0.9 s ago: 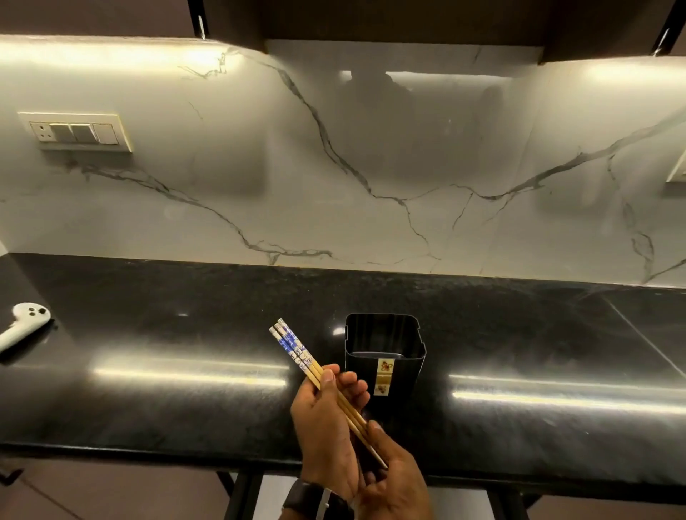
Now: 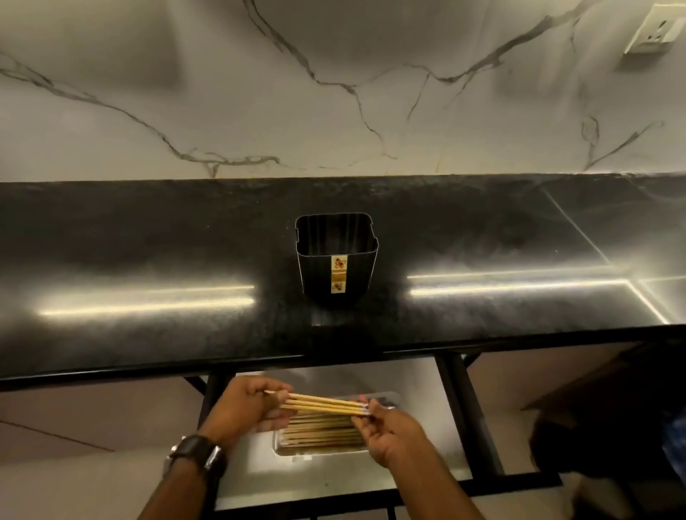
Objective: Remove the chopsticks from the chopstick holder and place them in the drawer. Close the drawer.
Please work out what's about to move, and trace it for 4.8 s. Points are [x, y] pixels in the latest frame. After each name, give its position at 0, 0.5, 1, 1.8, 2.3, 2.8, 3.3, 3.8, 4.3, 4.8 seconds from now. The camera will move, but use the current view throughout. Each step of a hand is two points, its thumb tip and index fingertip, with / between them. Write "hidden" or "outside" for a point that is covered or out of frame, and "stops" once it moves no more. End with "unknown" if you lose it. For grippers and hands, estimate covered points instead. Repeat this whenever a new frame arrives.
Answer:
bunch of wooden chopsticks with blue patterned ends: [319, 404] [329, 424] [333, 424] [340, 426] [339, 429] hidden hidden hidden hidden hidden
kitchen drawer with black handle: [343, 442] [343, 442] [343, 442] [343, 442] [343, 442] [343, 442] [343, 442] [343, 431] [342, 419] [340, 395]
left hand: [280, 393]/[288, 393] [282, 424]/[291, 422] [291, 401]/[300, 403] [318, 414]/[327, 413] [330, 463]/[321, 452] outside/[334, 483] [331, 513]/[269, 464] [310, 518]/[288, 519] [312, 491]/[320, 484] [306, 439]/[318, 437]
right hand: [363, 411]/[356, 407] [373, 416]/[365, 423] [379, 411]/[374, 419] [363, 420]/[358, 417] [346, 461]/[354, 455] outside/[372, 458] outside/[406, 485] [387, 514]/[388, 508] [381, 480]/[382, 475] [377, 432]/[375, 429]

